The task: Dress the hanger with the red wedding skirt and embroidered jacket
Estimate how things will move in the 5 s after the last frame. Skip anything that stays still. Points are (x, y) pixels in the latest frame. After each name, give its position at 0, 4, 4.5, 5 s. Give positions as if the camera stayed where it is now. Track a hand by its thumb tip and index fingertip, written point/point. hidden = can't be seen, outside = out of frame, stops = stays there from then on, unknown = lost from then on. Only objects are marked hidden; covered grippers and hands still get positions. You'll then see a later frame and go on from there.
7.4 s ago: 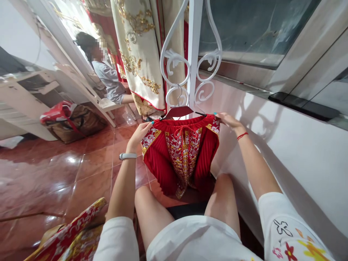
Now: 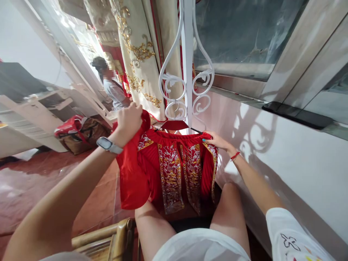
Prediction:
red pleated wedding skirt: (179, 168) (181, 194) stops
red and gold embroidered jacket: (132, 163) (172, 169) (174, 167) (172, 164)
left hand: (137, 113)/(137, 110) (156, 150)/(158, 145) (162, 149)/(163, 141) (158, 147)/(160, 140)

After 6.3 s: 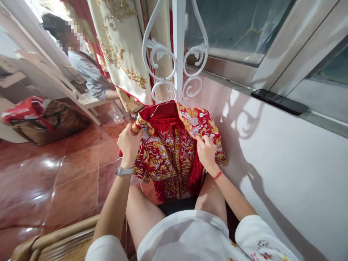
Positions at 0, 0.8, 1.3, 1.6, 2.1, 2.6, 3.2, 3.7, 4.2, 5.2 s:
red and gold embroidered jacket: (171, 145) (169, 141) (169, 140) (169, 138) (169, 140) (167, 140) (169, 139) stops
left hand: (143, 130)/(137, 130) (161, 140)/(150, 137) (172, 129)/(170, 125) (140, 135)/(134, 129) (131, 124)/(133, 124) (138, 139)/(133, 127) (153, 127)/(149, 112) (166, 172)/(163, 171) (177, 179)/(175, 178) (179, 187)/(177, 179)
right hand: (201, 138)/(195, 133) (183, 142)/(182, 141) (183, 149)/(178, 149) (198, 124)/(200, 119) (202, 112)/(198, 115) (194, 127)/(195, 117) (187, 118)/(186, 107) (192, 165)/(189, 165) (183, 178)/(185, 178) unknown

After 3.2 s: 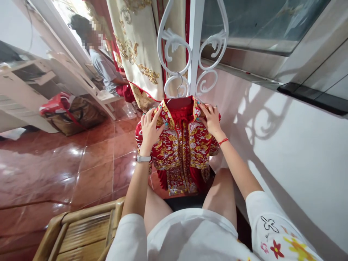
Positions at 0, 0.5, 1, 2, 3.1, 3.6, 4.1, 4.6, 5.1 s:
left hand: (164, 123)/(160, 108) (175, 168)/(172, 167) (185, 176)/(183, 175) (187, 184)/(185, 177) (188, 186)/(185, 181) (188, 186)/(184, 180) (187, 185)/(184, 177) (187, 185)/(183, 178) (189, 187)/(186, 182)
right hand: (198, 115)/(198, 104) (201, 164)/(198, 163) (191, 176)/(192, 176) unknown

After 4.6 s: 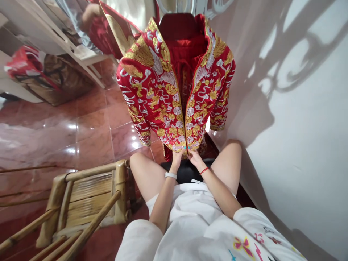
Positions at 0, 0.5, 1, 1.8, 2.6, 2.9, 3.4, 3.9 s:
right hand: (186, 150)/(189, 148) (188, 148)/(190, 148) (187, 141)/(187, 142) (189, 147)/(192, 147) (188, 149)/(189, 150) (188, 149)/(190, 150) (188, 146)/(188, 149) (187, 142)/(188, 143)

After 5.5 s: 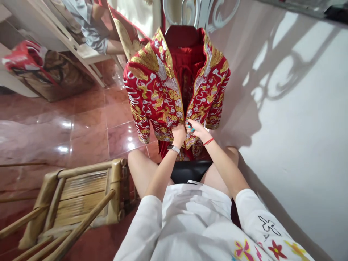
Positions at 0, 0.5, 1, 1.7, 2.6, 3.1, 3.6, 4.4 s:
left hand: (184, 126)/(184, 128) (185, 122)/(184, 127) (133, 71)/(129, 67) (132, 68)/(127, 60) unknown
right hand: (184, 120)/(189, 122) (183, 59)/(188, 64) (220, 54)/(219, 62) (216, 68)/(221, 59) (201, 109)/(204, 104) (203, 109)/(206, 111) (217, 95)/(233, 87) (188, 87)/(190, 85)

